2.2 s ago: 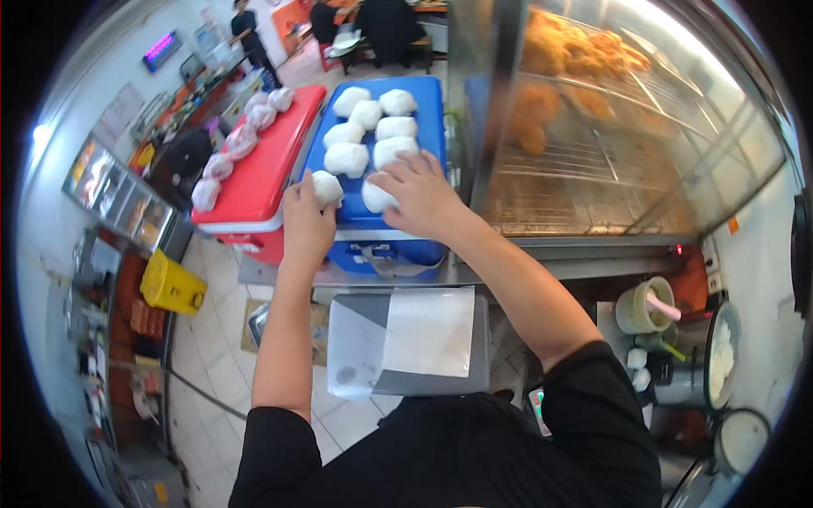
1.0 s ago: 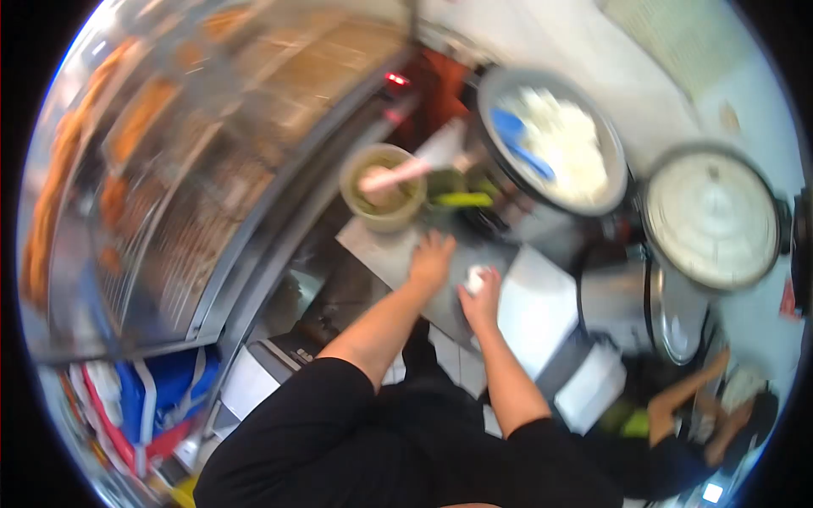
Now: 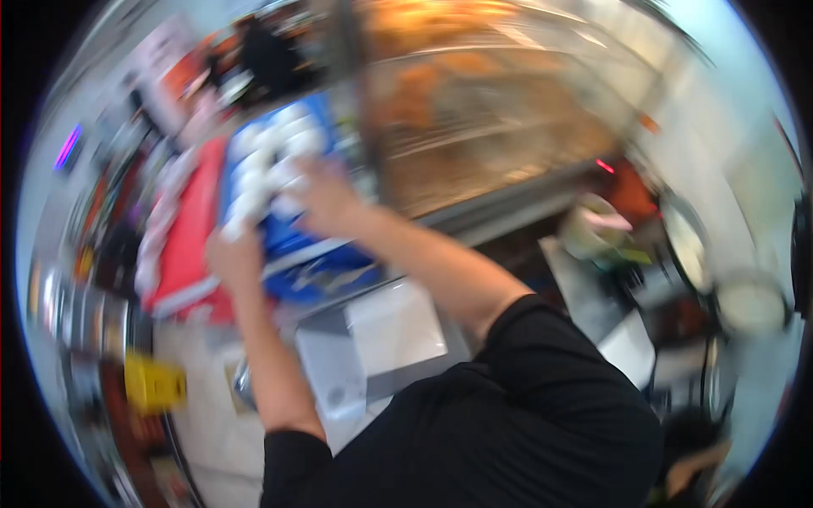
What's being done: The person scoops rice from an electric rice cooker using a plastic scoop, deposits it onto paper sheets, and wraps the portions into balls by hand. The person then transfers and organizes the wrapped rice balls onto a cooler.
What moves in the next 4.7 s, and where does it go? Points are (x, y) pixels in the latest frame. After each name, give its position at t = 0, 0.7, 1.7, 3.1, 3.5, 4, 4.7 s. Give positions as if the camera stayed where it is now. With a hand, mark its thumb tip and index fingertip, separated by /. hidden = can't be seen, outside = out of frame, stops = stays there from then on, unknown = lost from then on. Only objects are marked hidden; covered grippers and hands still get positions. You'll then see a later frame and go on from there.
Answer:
blue plastic rice scoop: (666, 230) (666, 230) (708, 235) (686, 236) (668, 213) (692, 239) (698, 233)
paper-wrapped rice ball: (236, 230) (339, 210) hidden hidden hidden hidden hidden
paper-wrapped rice ball: (292, 201) (368, 187) hidden hidden hidden hidden hidden
left hand: (248, 217)/(229, 233) (449, 240)/(436, 221) (647, 227)/(653, 212) (650, 226)/(659, 215) (649, 228)/(658, 217) (651, 234)/(658, 222) (650, 233)/(656, 223)
right hand: (298, 218)/(279, 187) (683, 248)/(682, 245) (710, 255)/(713, 242) (690, 251)/(684, 247) (672, 230)/(669, 235) (693, 253)/(691, 256) (707, 250)/(701, 243)

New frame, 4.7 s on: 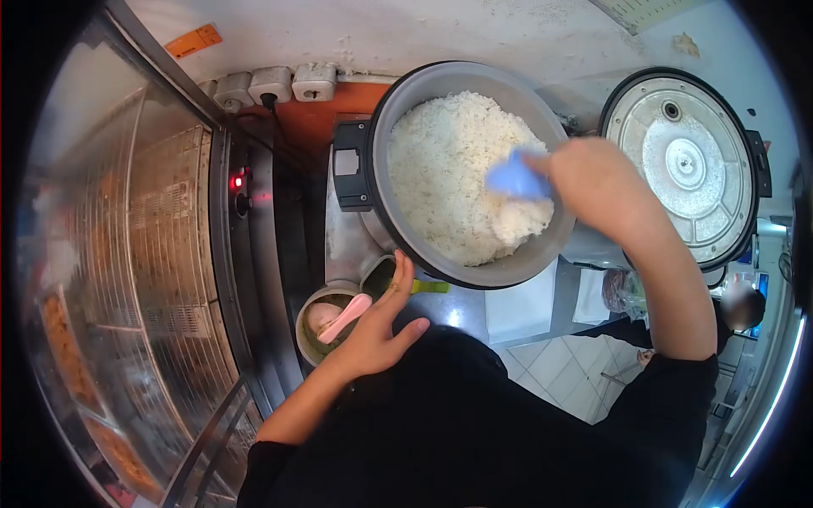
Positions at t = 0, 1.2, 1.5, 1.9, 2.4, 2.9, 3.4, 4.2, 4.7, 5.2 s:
blue plastic rice scoop: (518, 179) (454, 133) (461, 156) (424, 216) (458, 96) (409, 193) (416, 146) (568, 259) (556, 301) (578, 289)
rice portion with white paper wrapper: hidden hidden hidden hidden hidden hidden hidden (560, 248) (540, 283) (527, 303)
left hand: (423, 320)/(408, 255) (413, 314)/(406, 257) (418, 317)/(410, 257) (419, 314)/(410, 256) (410, 316)/(407, 256) (420, 314)/(414, 256) (415, 310)/(410, 258) (443, 341)/(432, 342) (501, 350)/(506, 334) (511, 343)/(513, 334)
right hand: (559, 173)/(527, 149) (503, 152)/(475, 110) (496, 170)/(480, 132) (470, 237)/(450, 200) (507, 131)/(480, 94) (443, 210)/(427, 186) (453, 159)/(439, 137) (584, 284)/(562, 277) (560, 327)/(569, 309) (578, 310)/(587, 296)

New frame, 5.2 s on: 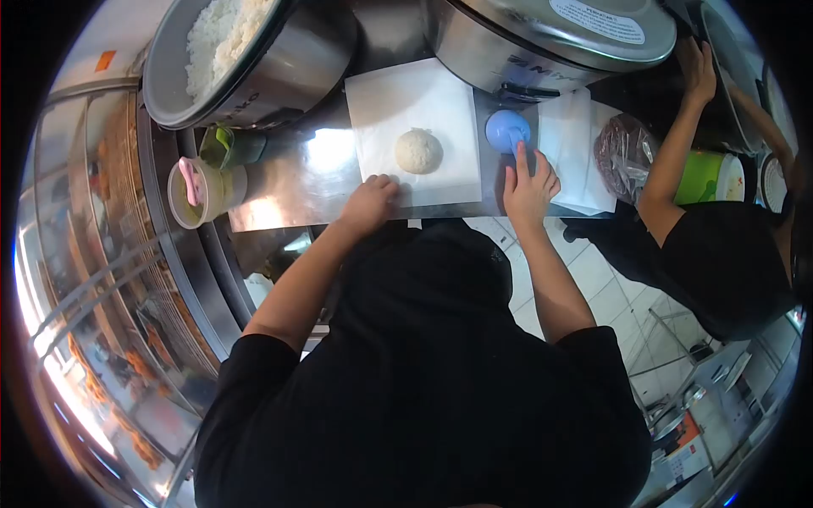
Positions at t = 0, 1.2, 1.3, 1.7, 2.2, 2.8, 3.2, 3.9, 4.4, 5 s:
rice portion with white paper wrapper: (418, 151) (400, 180) (399, 177) (398, 179) (403, 173) (403, 173) (401, 172) (401, 175) (404, 175) (417, 178)
left hand: (393, 206)/(394, 193) (359, 181)/(354, 184) (363, 165)/(356, 168) (360, 199)/(359, 190) (372, 157)/(364, 160) (377, 141)/(382, 121) (362, 145)/(371, 135) (367, 183)/(374, 172) (381, 169)/(376, 161) (414, 188)/(402, 166)
right hand: (513, 167)/(519, 141) (430, 196)/(436, 195) (429, 173)/(437, 177) (438, 199)/(446, 202) (431, 169)/(442, 171) (433, 148)/(436, 130) (436, 161)/(432, 146) (426, 197)/(425, 185) (419, 180)/(429, 171) (415, 216)/(421, 196)

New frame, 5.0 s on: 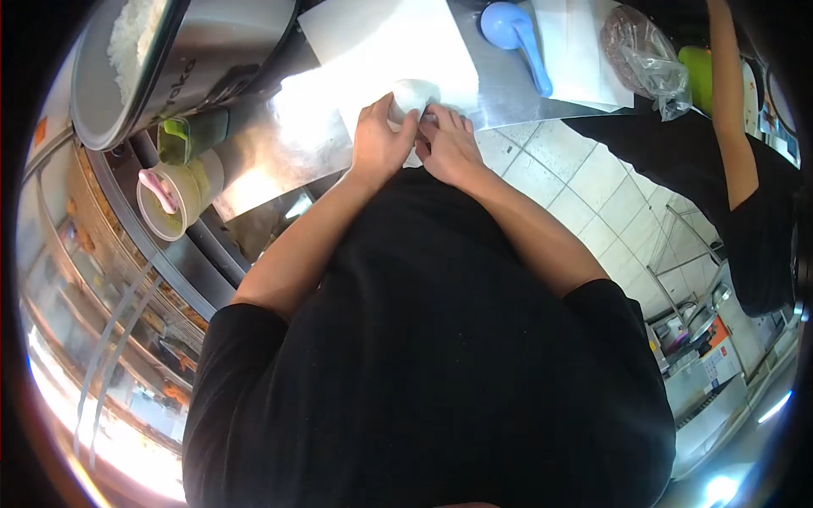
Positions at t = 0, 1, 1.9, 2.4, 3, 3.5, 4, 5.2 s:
blue plastic rice scoop: (509, 32) (505, 24) hidden (152, 38) (119, 31) (133, 82) (123, 51) (521, 41)
rice portion with white paper wrapper: (412, 100) (300, 121) (269, 123) stops
rice portion with white paper wrapper: hidden hidden hidden hidden hidden hidden (119, 56) (405, 60)
left hand: (412, 111)/(391, 91) (321, 113)/(291, 122) (142, 187)/(131, 163) (115, 178)/(106, 139) (113, 180)/(108, 140) (112, 177)/(111, 137) (101, 187)/(110, 161) (396, 120)/(392, 121)
right hand: (420, 142)/(420, 119) (487, 47)/(506, 9) unknown

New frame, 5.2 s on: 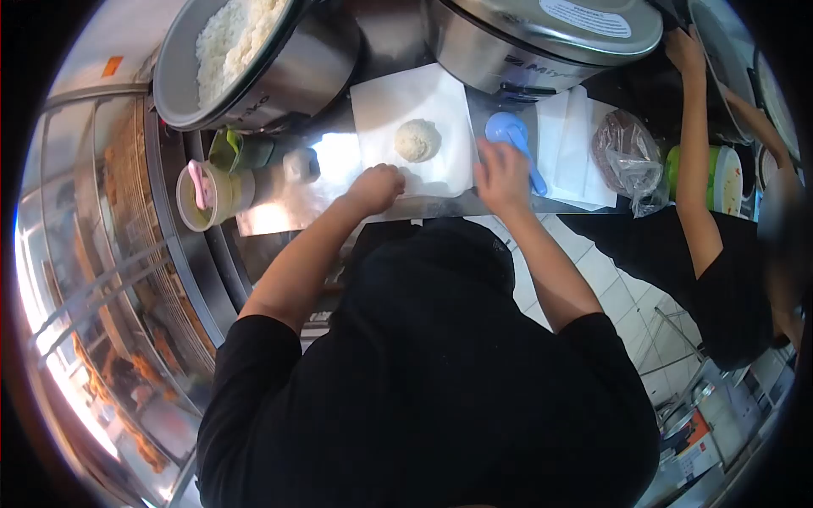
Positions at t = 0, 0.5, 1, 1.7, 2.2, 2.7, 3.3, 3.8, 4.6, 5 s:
rice portion with white paper wrapper: (415, 141) (417, 140) (408, 177) (404, 176) (402, 178) (403, 180) (409, 176) (429, 173) (284, 190) (280, 178)
left hand: (399, 188)/(396, 189) (392, 181)/(391, 173) (375, 167)/(367, 172) (377, 143)/(388, 127) (364, 168)/(367, 165) (372, 188)/(381, 172) (383, 172)/(381, 165) (431, 181)/(412, 173) (299, 182)/(287, 183) (289, 174)/(265, 181)
right hand: (476, 162)/(481, 135) (461, 176)/(453, 168) (435, 175)/(442, 181) (437, 150)/(432, 134) (440, 184)/(436, 181) (431, 196)/(428, 188) (425, 193)/(432, 181) (419, 208)/(424, 191) (501, 158)/(519, 127) (507, 158)/(521, 140)

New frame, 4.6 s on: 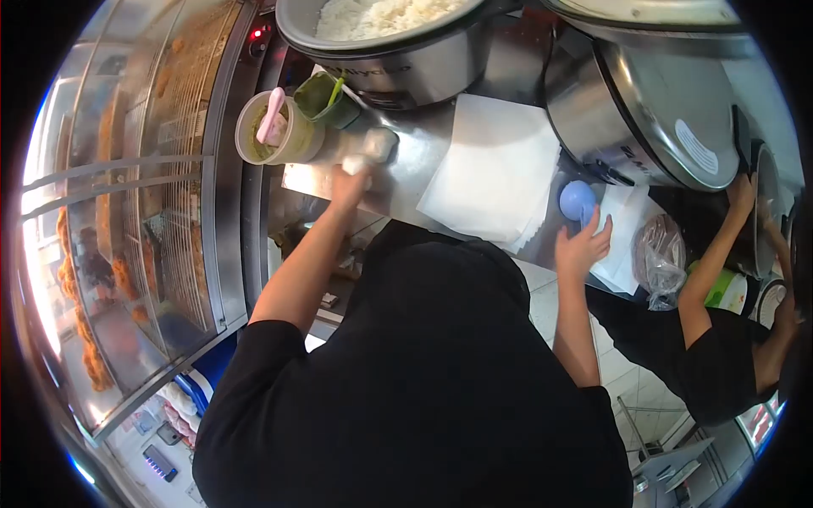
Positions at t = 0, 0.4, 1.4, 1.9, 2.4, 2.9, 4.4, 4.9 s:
blue plastic rice scoop: (579, 203) (586, 212) (360, 7) outside (344, 13) (357, 14) (586, 212) (586, 212)
rice portion with white paper wrapper: hidden hidden hidden hidden hidden (340, 10) (487, 191) (484, 187)
left hand: (376, 163)/(359, 158) (364, 151)/(332, 146) (277, 80)/(294, 44) (270, 74)/(293, 40) unknown
right hand: (568, 222)/(597, 203) (582, 226)/(599, 215) (370, 2)/(375, 2) outside (350, 7)/(355, 8) outside (465, 239)/(483, 219) (490, 241)/(498, 231)

